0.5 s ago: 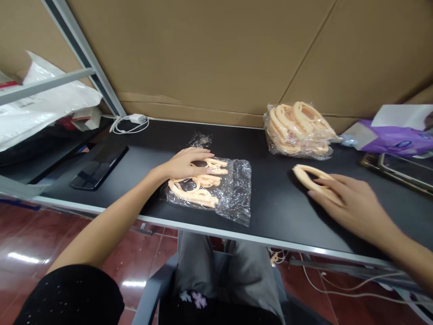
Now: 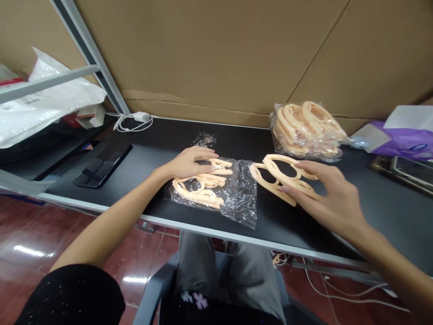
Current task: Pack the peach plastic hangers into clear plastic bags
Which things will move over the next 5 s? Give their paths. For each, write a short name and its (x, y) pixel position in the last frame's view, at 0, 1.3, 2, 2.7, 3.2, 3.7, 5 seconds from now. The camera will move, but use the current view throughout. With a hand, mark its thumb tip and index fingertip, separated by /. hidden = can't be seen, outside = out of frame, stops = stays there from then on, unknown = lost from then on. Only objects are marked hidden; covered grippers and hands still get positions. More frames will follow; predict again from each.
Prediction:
peach folding hanger: (290, 175) (218, 172) hidden hidden hidden hidden hidden
peach folding hanger: (272, 185) (272, 185) (275, 183) (253, 188) (207, 179) (205, 178) hidden
left hand: (216, 170)/(218, 158) (214, 160)/(218, 154) (218, 166)/(218, 151) (216, 165)/(217, 150) (215, 167)/(218, 151) (215, 168)/(218, 152) (231, 236)/(227, 224)
right hand: (284, 186)/(289, 169) (231, 176)/(235, 179) (288, 200)/(287, 182) (276, 203)/(278, 184) (234, 184)/(232, 164) (232, 177)/(228, 163) (253, 183)/(248, 186)

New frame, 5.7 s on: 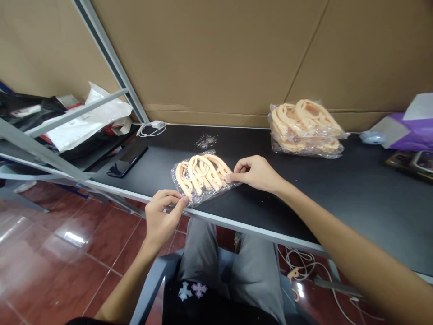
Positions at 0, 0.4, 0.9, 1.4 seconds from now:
clear plastic bag of peach hangers: (204, 178) (201, 177) (207, 181) (228, 199)
left hand: (185, 197)/(184, 208) (199, 202)/(203, 185) (201, 222)/(200, 193) (197, 216)/(215, 208)
right hand: (226, 179)/(234, 179) (222, 178)/(230, 173) (233, 167)/(238, 177) (251, 174)/(258, 194)

